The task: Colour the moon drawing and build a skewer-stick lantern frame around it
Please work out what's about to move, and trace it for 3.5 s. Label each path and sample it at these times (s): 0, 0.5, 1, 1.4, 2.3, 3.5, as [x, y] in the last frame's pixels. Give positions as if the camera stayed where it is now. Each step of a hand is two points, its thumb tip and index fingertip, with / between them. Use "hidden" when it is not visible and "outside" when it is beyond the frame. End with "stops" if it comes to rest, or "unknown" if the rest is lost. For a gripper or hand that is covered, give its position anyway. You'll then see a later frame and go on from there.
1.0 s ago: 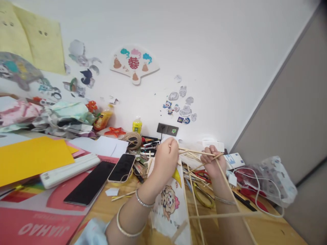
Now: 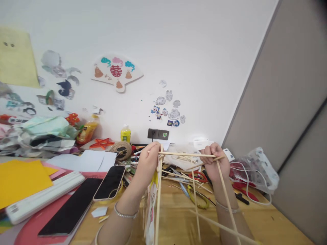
skewer frame with moon drawing: [152, 203] [147, 203] hidden hidden [151, 198] [145, 201]
bare square skewer frame: [211, 197] [207, 197] [201, 196] [203, 197] [208, 197] [201, 195]
single bamboo skewer: [186, 154] [178, 153] [174, 154] [176, 153] [181, 154] [174, 154]
right hand: [210, 153]/[214, 154] [195, 151]/[199, 154] [192, 153]/[193, 155] [194, 152]/[196, 153] [208, 154]/[210, 154] [191, 152]/[193, 154]

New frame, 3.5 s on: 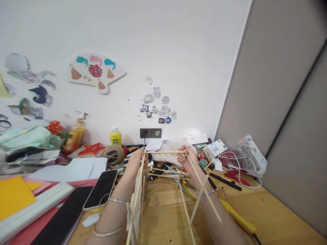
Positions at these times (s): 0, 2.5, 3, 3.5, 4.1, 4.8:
right hand: [181, 148]/[184, 150] [181, 147]/[182, 150] [182, 148]/[183, 149] [182, 148]/[183, 149] [185, 147]/[187, 146] [191, 144]/[193, 143]

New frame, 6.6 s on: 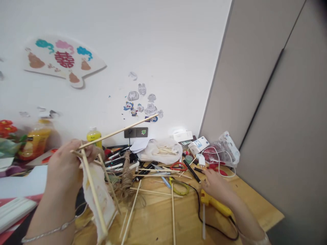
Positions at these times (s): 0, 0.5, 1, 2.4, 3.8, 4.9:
skewer frame with moon drawing: [98, 194] [101, 192] [104, 189] [110, 204] [118, 201] [117, 205]
single bamboo skewer: [120, 131] [125, 133] [129, 136] [141, 138] [167, 152] [179, 161]
yellow hot glue gun: [214, 201] [234, 172] [208, 133] [192, 132] [162, 150] [161, 157]
right hand: [205, 188]/[198, 180] [226, 173]/[223, 177] [198, 142]/[193, 140] [183, 136]/[184, 130] [166, 153]/[155, 165] [162, 162]/[155, 172]

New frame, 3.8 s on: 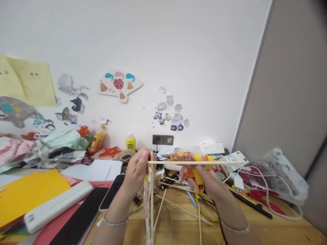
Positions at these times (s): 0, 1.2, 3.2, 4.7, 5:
skewer frame with moon drawing: [149, 203] [149, 207] [145, 210] [146, 211] [142, 210]
single bamboo skewer: [195, 163] [211, 176] [200, 181] [200, 172] [196, 173]
yellow hot glue gun: [194, 162] [195, 169] [204, 175] [209, 170] [207, 173]
left hand: [147, 151]/[153, 165] [150, 156]/[156, 169] [146, 161]/[158, 171] [152, 160]/[157, 175] [146, 159]/[153, 174]
right hand: [195, 165]/[182, 175] [190, 173]/[182, 182] [196, 183]/[190, 176] [205, 179]/[198, 173] [199, 182]/[194, 179]

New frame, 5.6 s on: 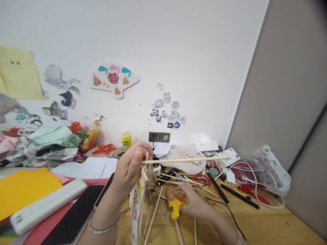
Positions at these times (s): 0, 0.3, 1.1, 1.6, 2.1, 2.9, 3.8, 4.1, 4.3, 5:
skewer frame with moon drawing: [136, 203] [138, 202] [143, 201] [145, 201] [145, 202] [143, 202] [140, 204] [142, 204] stops
single bamboo skewer: [186, 160] [185, 158] [188, 158] [187, 158] [187, 158] [183, 156] [177, 155] [177, 155] [177, 156] [175, 155]
left hand: [142, 151]/[148, 166] [146, 150]/[150, 165] [146, 151]/[148, 167] [147, 150]/[152, 165] [147, 151]/[153, 165] [140, 142]/[151, 161] [155, 152]/[153, 158] [154, 152]/[152, 158] [154, 151]/[152, 158] [141, 143]/[153, 156]
right hand: [182, 205]/[176, 190] [218, 163]/[206, 151] [217, 154]/[209, 158] [216, 153]/[207, 157] [215, 153]/[207, 156] [211, 153]/[202, 156] [194, 152]/[190, 155] stops

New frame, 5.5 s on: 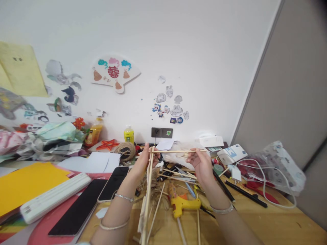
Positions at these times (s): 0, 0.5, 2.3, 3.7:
single bamboo skewer: [177, 151] [178, 152] [178, 152] [166, 155]
left hand: [150, 142]/[158, 153] [156, 142]/[157, 157] [155, 146]/[159, 159] unknown

